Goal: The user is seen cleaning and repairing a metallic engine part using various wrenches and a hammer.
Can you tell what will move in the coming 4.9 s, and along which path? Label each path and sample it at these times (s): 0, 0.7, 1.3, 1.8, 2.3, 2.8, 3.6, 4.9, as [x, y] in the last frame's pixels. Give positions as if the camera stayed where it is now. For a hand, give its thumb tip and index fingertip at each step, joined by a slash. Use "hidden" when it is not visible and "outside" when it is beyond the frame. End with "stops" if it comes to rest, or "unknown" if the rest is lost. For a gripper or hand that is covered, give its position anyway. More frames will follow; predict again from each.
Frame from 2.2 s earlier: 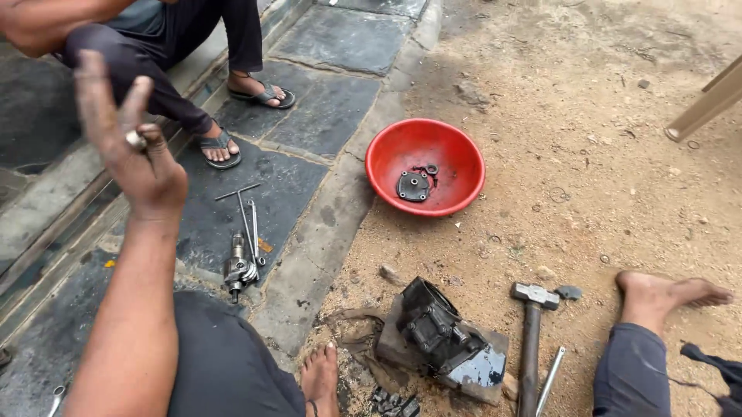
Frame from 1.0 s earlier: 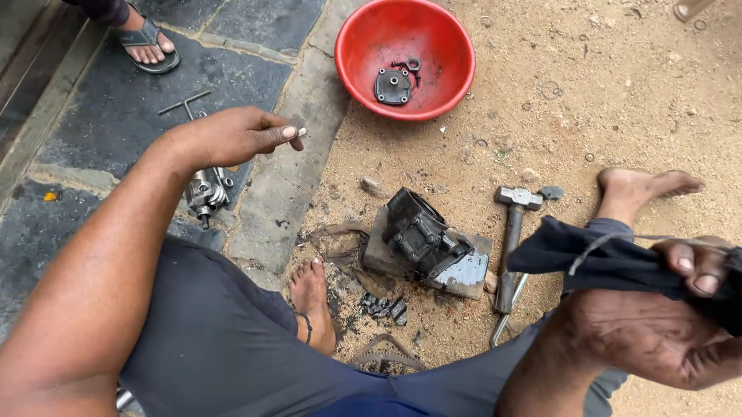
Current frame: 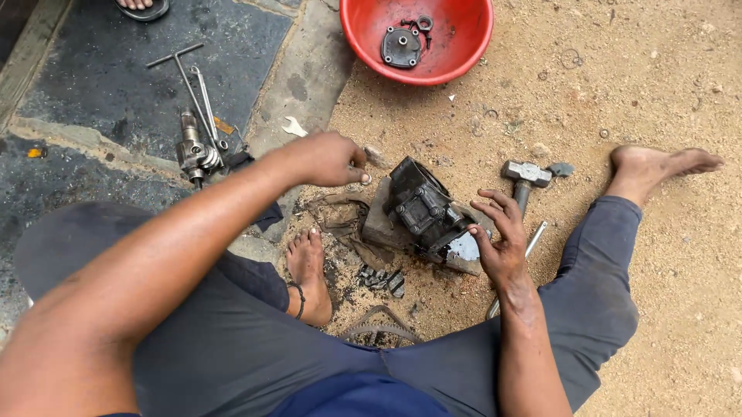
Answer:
silver combination wrench: [319, 146] [390, 203] [375, 213] [382, 219] [322, 197] [320, 188] [390, 190] [375, 213]
left hand: [366, 182]/[360, 169] [389, 234]/[423, 216] [390, 213]/[383, 212] [398, 221]/[394, 220] [358, 190]/[348, 186] [357, 187]/[354, 181] [401, 212]/[403, 205] [397, 203]/[393, 199]
right hand: [464, 227]/[473, 205] [465, 229]/[456, 196] [463, 224]/[452, 196] [456, 224]/[450, 197] [458, 224]/[451, 199] [457, 223]/[451, 197] [457, 224]/[446, 200] [429, 219]/[439, 211]

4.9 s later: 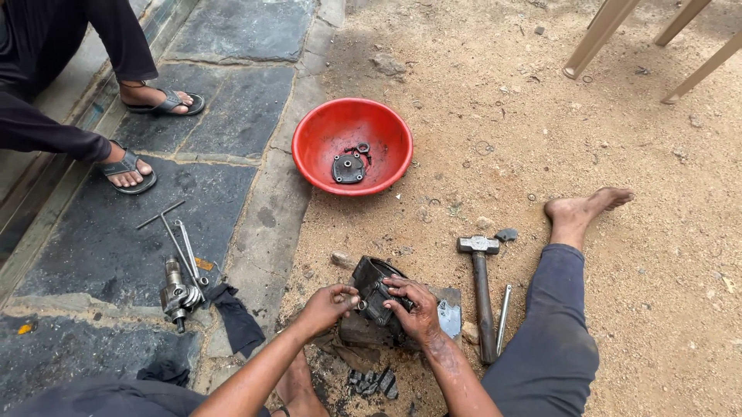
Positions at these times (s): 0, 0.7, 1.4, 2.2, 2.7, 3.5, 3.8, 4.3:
silver combination wrench: [330, 310] [330, 307] [330, 307] [345, 306] [339, 312] [327, 307] [328, 302] [336, 269]
left hand: [357, 297]/[354, 293] [280, 293]/[273, 292] [323, 274]/[319, 273] [364, 299]/[351, 311] [357, 301]/[358, 316] [367, 308]/[357, 306] [362, 307]/[357, 301] [360, 303]/[361, 295]
right hand: [383, 304]/[391, 295] [384, 304]/[392, 296] [386, 298]/[392, 288] [387, 295]/[394, 285] [389, 283]/[387, 283] stops

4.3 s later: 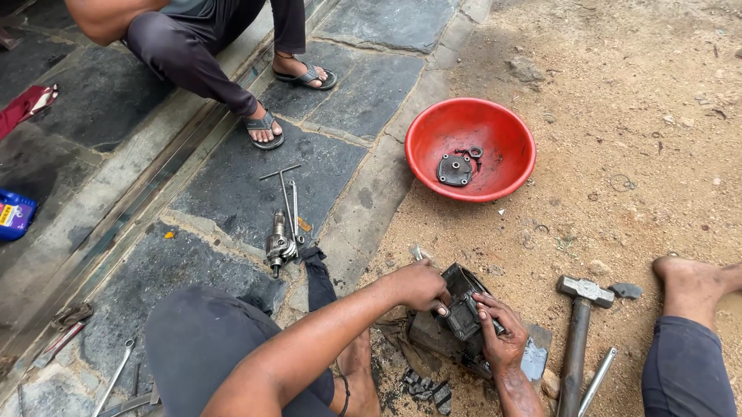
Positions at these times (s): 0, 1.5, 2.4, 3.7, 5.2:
silver combination wrench: [428, 276] [410, 307] [428, 279] [409, 302] [419, 285]
left hand: [441, 316]/[444, 308] [444, 318]/[432, 321] [437, 307]/[443, 308] [442, 306]/[437, 308] [441, 306]/[441, 300]

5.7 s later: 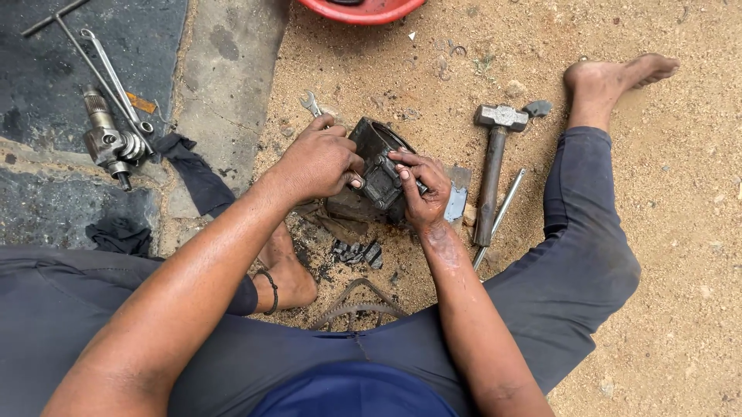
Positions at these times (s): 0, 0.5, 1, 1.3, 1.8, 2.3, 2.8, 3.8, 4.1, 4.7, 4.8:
silver combination wrench: [329, 137] [318, 180] [314, 151] [332, 127] [317, 179] [315, 178] [332, 131] [336, 193] [319, 165] [321, 156] [321, 156]
left hand: [351, 181]/[357, 170] [359, 188]/[353, 186] [345, 180]/[346, 169] [351, 180]/[356, 175] [360, 184]/[352, 181] [359, 181]/[348, 183] [353, 178]/[358, 171] [361, 180]/[358, 192] [358, 178]/[350, 171] stops

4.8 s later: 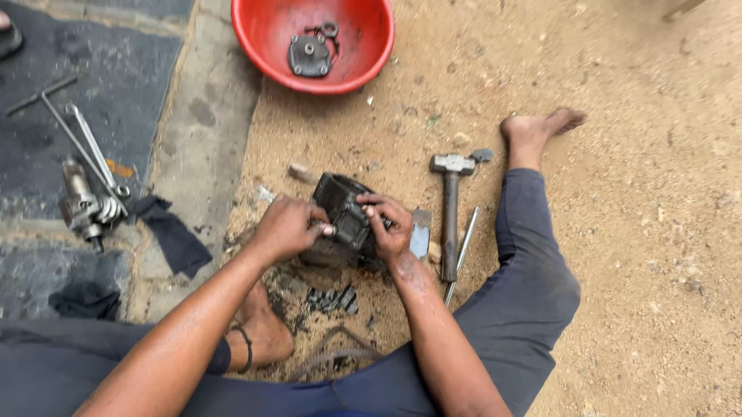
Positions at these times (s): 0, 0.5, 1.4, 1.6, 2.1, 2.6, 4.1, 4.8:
silver combination wrench: [294, 212] [295, 243] [299, 243] [293, 229] [294, 214] [291, 223] [305, 203] [298, 220]
left hand: [330, 233]/[324, 225] [328, 233]/[326, 238] [333, 231]/[329, 239] [330, 238]/[326, 235] [318, 246]/[321, 235] [324, 248]/[315, 238] [318, 238]/[322, 227] [328, 243]/[321, 233]
right hand: [367, 209]/[365, 213] [364, 210]/[363, 216] [570, 88]/[554, 136] [545, 99]/[566, 81] [346, 261]/[350, 218] [344, 236]/[356, 228] [350, 231]/[362, 228] [354, 227]/[364, 227]

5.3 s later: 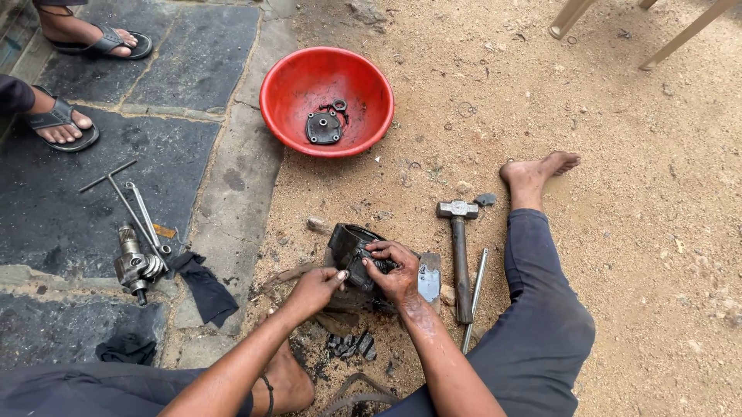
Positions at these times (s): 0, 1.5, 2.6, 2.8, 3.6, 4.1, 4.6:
silver combination wrench: [319, 290] [309, 264] [319, 292] [317, 294] [314, 255] [310, 261] [309, 283]
left hand: [343, 276]/[340, 289] [345, 278]/[339, 271] [346, 277]/[345, 289] [344, 276]/[340, 288] [338, 276]/[341, 271] [343, 279]/[339, 272] [346, 278]/[339, 283]

